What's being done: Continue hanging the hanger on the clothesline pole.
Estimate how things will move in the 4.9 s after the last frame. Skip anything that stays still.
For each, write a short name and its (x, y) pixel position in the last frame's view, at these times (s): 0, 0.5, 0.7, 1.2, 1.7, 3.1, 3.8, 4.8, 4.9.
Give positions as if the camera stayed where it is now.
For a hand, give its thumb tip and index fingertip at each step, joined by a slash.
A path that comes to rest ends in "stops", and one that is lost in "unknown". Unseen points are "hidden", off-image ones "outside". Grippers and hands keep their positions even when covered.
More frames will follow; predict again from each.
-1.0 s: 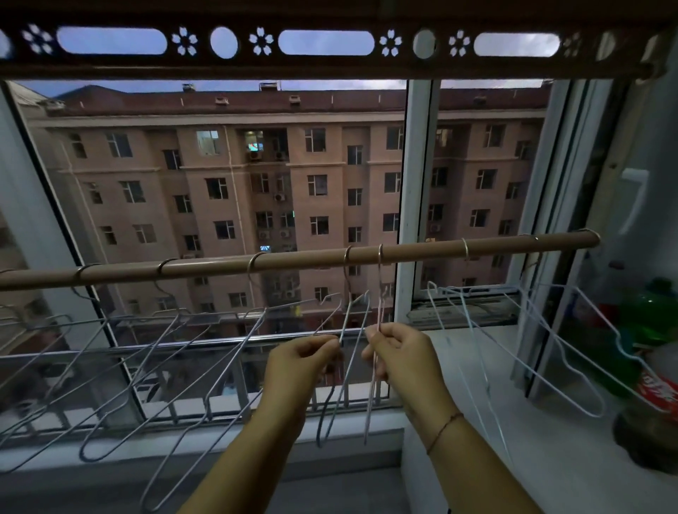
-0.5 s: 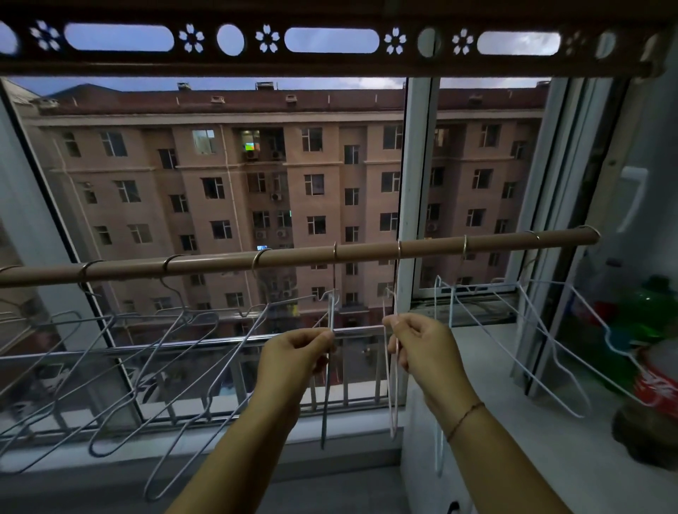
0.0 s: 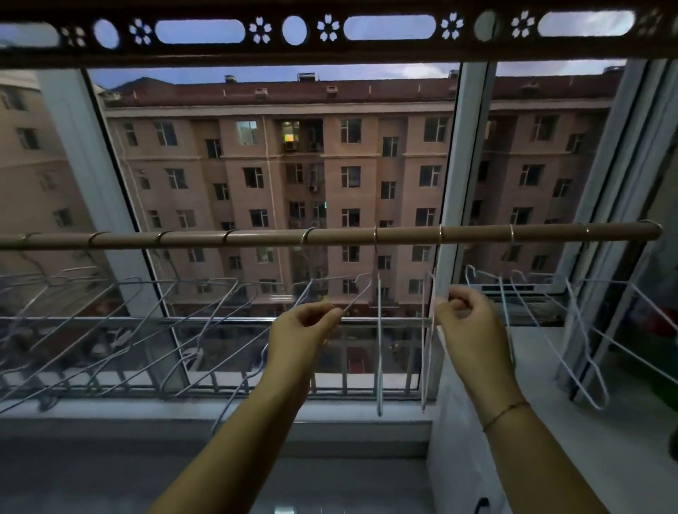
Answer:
pale pink wire hanger: (428, 337) (412, 355) (412, 355) hidden hidden hidden hidden hidden hidden
lavender wire hanger: (286, 339) (266, 361) (277, 354) (260, 357) (258, 356) hidden hidden hidden hidden
dark gray wire hanger: (212, 334) (188, 339) (198, 331) (225, 341) (218, 330) hidden hidden hidden hidden
whitish wire hanger: hidden outside outside outside outside (18, 340) (34, 343) outside outside
left hand: (335, 311)/(340, 302) (218, 329)/(221, 313) (195, 313)/(193, 295) (224, 313)/(233, 300) (205, 307)/(215, 296) outside outside outside outside
right hand: (441, 292)/(448, 281) (313, 314)/(315, 298) (290, 313)/(302, 301) (285, 307)/(273, 318) (273, 305)/(296, 298) (15, 317)/(37, 309) (37, 312)/(53, 306) outside outside

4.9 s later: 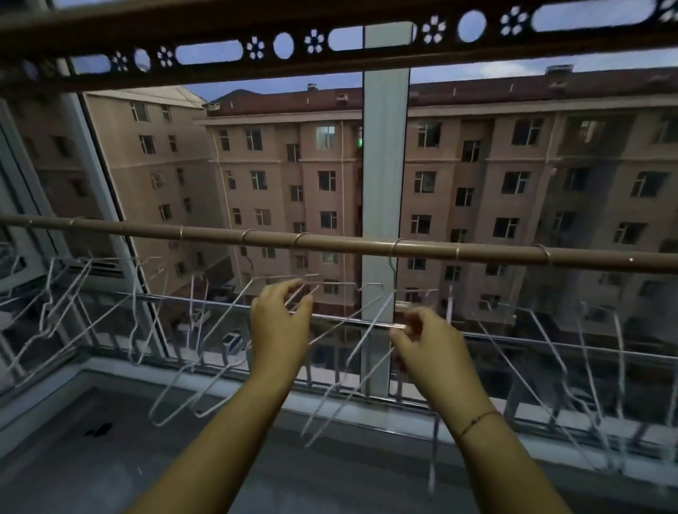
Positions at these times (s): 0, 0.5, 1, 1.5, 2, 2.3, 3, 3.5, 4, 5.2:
lavender-white wire hanger: (360, 350) (357, 355) (361, 352) (272, 332) (178, 324) (178, 324) hidden hidden hidden hidden
gray-white wire hanger: (265, 334) (300, 321) (315, 325) (235, 310) (209, 308) (229, 313) (280, 329) (280, 329) hidden hidden
mint wire hanger: (212, 339) (212, 339) (212, 339) (181, 310) (141, 317) (159, 320) (119, 316) (114, 300) (114, 300) hidden
white wire hanger: hidden (100, 304) (100, 304) (100, 304) (100, 304) (100, 304) (124, 305) (149, 300) (168, 297) hidden
silver-gray wire hanger: hidden hidden hidden hidden outside outside outside (10, 286) outside hidden
left hand: (307, 291)/(303, 275) (295, 304)/(300, 294) (313, 299)/(320, 290) (221, 273)/(222, 262) (125, 272)/(123, 265) (137, 285)/(140, 276) (15, 271)/(20, 264) (14, 270)/(19, 273) outside/(1, 271) outside
right hand: (391, 325)/(400, 308) (362, 324)/(367, 331) (369, 322)/(371, 328) (279, 300)/(293, 280) (172, 301)/(192, 287) (186, 306)/(194, 304) (37, 294)/(39, 282) (23, 283)/(36, 272) (37, 280)/(46, 281) outside

